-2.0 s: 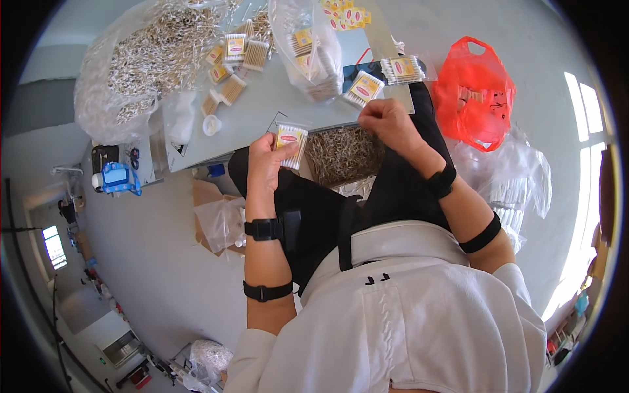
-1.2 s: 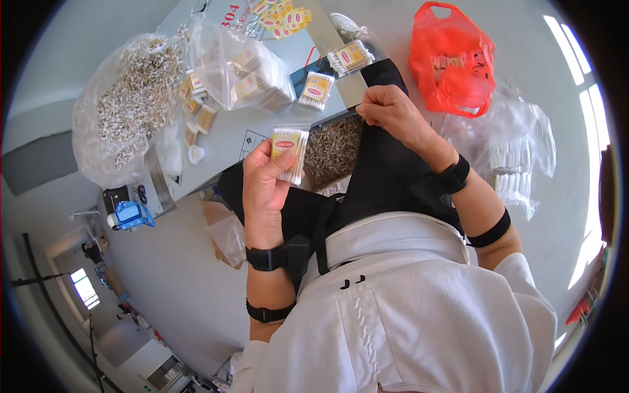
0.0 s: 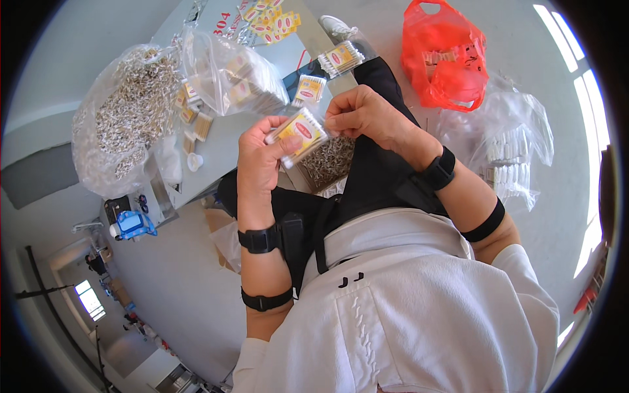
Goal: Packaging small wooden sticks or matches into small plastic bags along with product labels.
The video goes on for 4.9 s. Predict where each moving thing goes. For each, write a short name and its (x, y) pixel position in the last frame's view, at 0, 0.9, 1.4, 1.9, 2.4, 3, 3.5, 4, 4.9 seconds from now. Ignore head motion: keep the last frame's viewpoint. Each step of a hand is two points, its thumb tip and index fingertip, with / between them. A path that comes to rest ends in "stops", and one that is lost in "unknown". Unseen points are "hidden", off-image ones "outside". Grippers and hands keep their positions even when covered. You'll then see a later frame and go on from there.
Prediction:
small clear bag of cotton swabs with yellow label: (299, 136) (325, 114) hidden hidden hidden hidden hidden hidden (316, 108)
left hand: (299, 137)/(292, 120) (326, 114)/(328, 109) (312, 116)/(314, 107) (312, 110)/(314, 105) (322, 112)/(318, 112) (317, 111)/(316, 112) (318, 111)/(315, 110) (320, 107)/(316, 111) unknown
right hand: (327, 124)/(330, 129) (334, 114)/(335, 118) (332, 112)/(332, 114) (324, 109)/(325, 114) (325, 113)/(323, 117) (325, 113)/(322, 116) (323, 111)/(321, 115) (323, 114)/(322, 115) (324, 100)/(322, 106)

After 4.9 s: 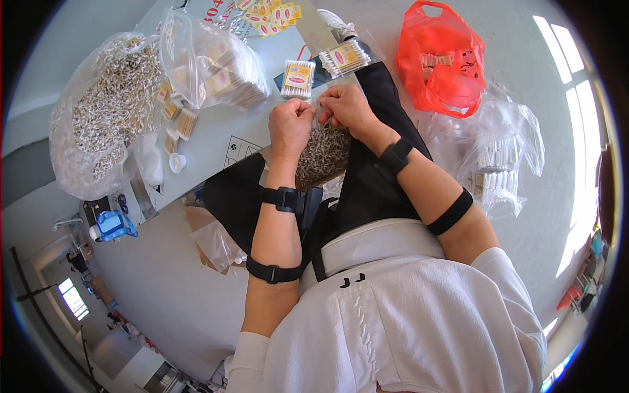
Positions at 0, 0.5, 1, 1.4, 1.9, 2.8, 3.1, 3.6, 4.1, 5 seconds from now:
small clear bag of cotton swabs with yellow label: (312, 108) (311, 108) (311, 107) (311, 107) (311, 106) (303, 111) (301, 112) (290, 113) stops
right hand: (321, 100)/(318, 106) (325, 113)/(322, 115) (323, 123)/(319, 123) (321, 106)/(320, 109) (318, 108)/(320, 111) (315, 108)/(318, 110) (306, 105)/(311, 112) (295, 108)/(300, 114) (293, 102)/(298, 113) (294, 96)/(296, 111)

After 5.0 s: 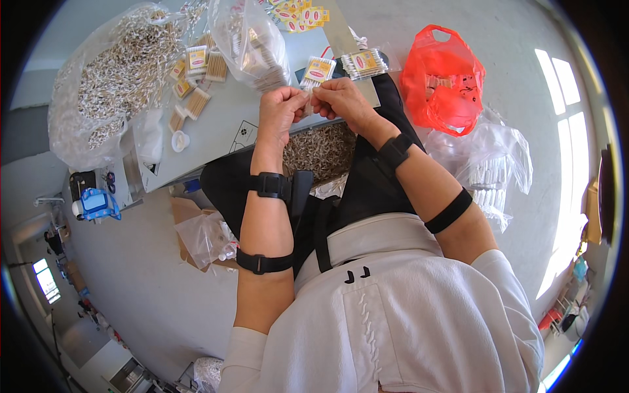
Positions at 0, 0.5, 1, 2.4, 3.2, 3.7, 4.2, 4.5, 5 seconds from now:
small clear bag of cotton swabs with yellow label: (307, 103) (306, 103) (306, 105) (331, 103) (334, 102) (333, 100) (333, 100) (333, 99) (327, 109)
left hand: (308, 93)/(308, 99) (306, 91)/(305, 99) (308, 95)/(308, 99) (327, 108)/(322, 111) (332, 107)/(326, 110) (332, 106)/(326, 108) (332, 106)/(325, 110) (332, 107)/(324, 108) (318, 123)/(328, 102)
right hand: (313, 90)/(313, 105) (311, 89)/(313, 105) (308, 89)/(311, 102) (338, 111)/(342, 113) (338, 111)/(339, 117) (342, 112)/(342, 110) (338, 130)/(336, 121) (337, 127)/(336, 123) (339, 123)/(336, 122)

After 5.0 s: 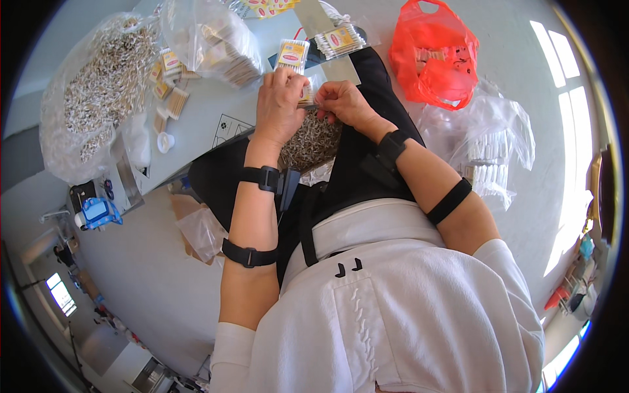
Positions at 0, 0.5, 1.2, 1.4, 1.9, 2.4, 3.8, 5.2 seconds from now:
small clear bag of cotton swabs with yellow label: (306, 92) (310, 94) (339, 82) (349, 80) (377, 76) (392, 79) (398, 80) (411, 78)
left hand: (297, 108)/(304, 85) (304, 98)/(306, 77) (313, 77)/(314, 77) (318, 75)/(324, 75) (344, 66)/(352, 65) (363, 68)/(368, 67) (366, 70)/(373, 68) (384, 68)/(388, 54)
right hand: (320, 106)/(317, 105) (323, 103)/(324, 103) (357, 92)/(352, 94) (377, 89)/(369, 91) (397, 84)/(396, 89) (406, 84)/(405, 91) (421, 94)/(417, 95) (437, 107)/(426, 98)

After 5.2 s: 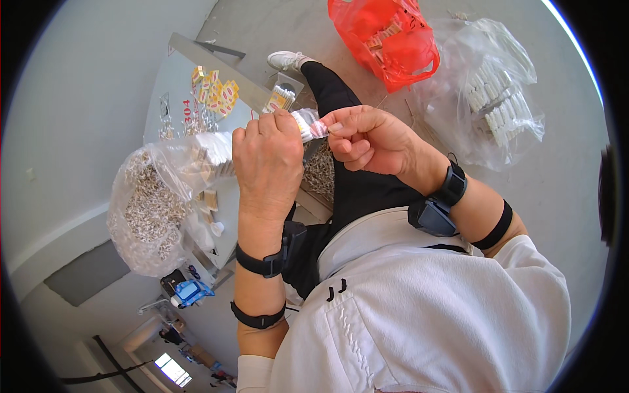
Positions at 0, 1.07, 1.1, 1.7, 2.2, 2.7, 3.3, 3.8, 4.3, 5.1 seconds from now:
small clear bag of cotton swabs with yellow label: (304, 125) (311, 129) (311, 129) (312, 133) (310, 134) (310, 136) (311, 135) (302, 132) (297, 141) (311, 142)
left hand: (284, 132)/(280, 118) (294, 146)/(293, 143) (294, 146)/(293, 143) (295, 146)/(294, 145) (294, 151)/(294, 148) (294, 152)/(294, 149) (302, 149)/(296, 148) (283, 151)/(284, 148) (280, 157)/(278, 152) (299, 159)/(295, 156)
right hand: (335, 132)/(323, 131) (325, 131)/(331, 129) (325, 131)/(331, 129) (327, 130)/(333, 131) (328, 131)/(342, 133) (328, 138)/(342, 135) (327, 131)/(343, 132) (346, 118)/(350, 121) (337, 154)/(334, 142) (333, 143)/(340, 135)

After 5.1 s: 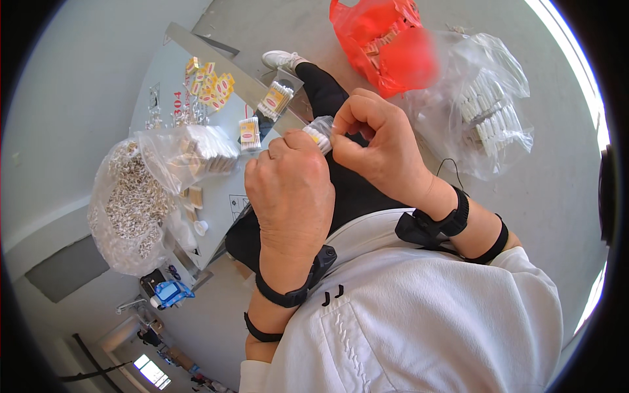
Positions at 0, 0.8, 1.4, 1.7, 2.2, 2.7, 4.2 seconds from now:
left hand: (300, 155)/(297, 151) (306, 149)/(299, 147) (305, 146)/(298, 146) (302, 149)/(298, 145) (302, 150)/(298, 146) (294, 146)/(290, 140) (299, 147)/(294, 139)
right hand: (339, 139)/(346, 132) (339, 135)/(345, 130) (341, 132)/(346, 131) (339, 136)/(351, 135) (341, 132)/(346, 129) (357, 119)/(354, 106) (335, 140)/(333, 130)

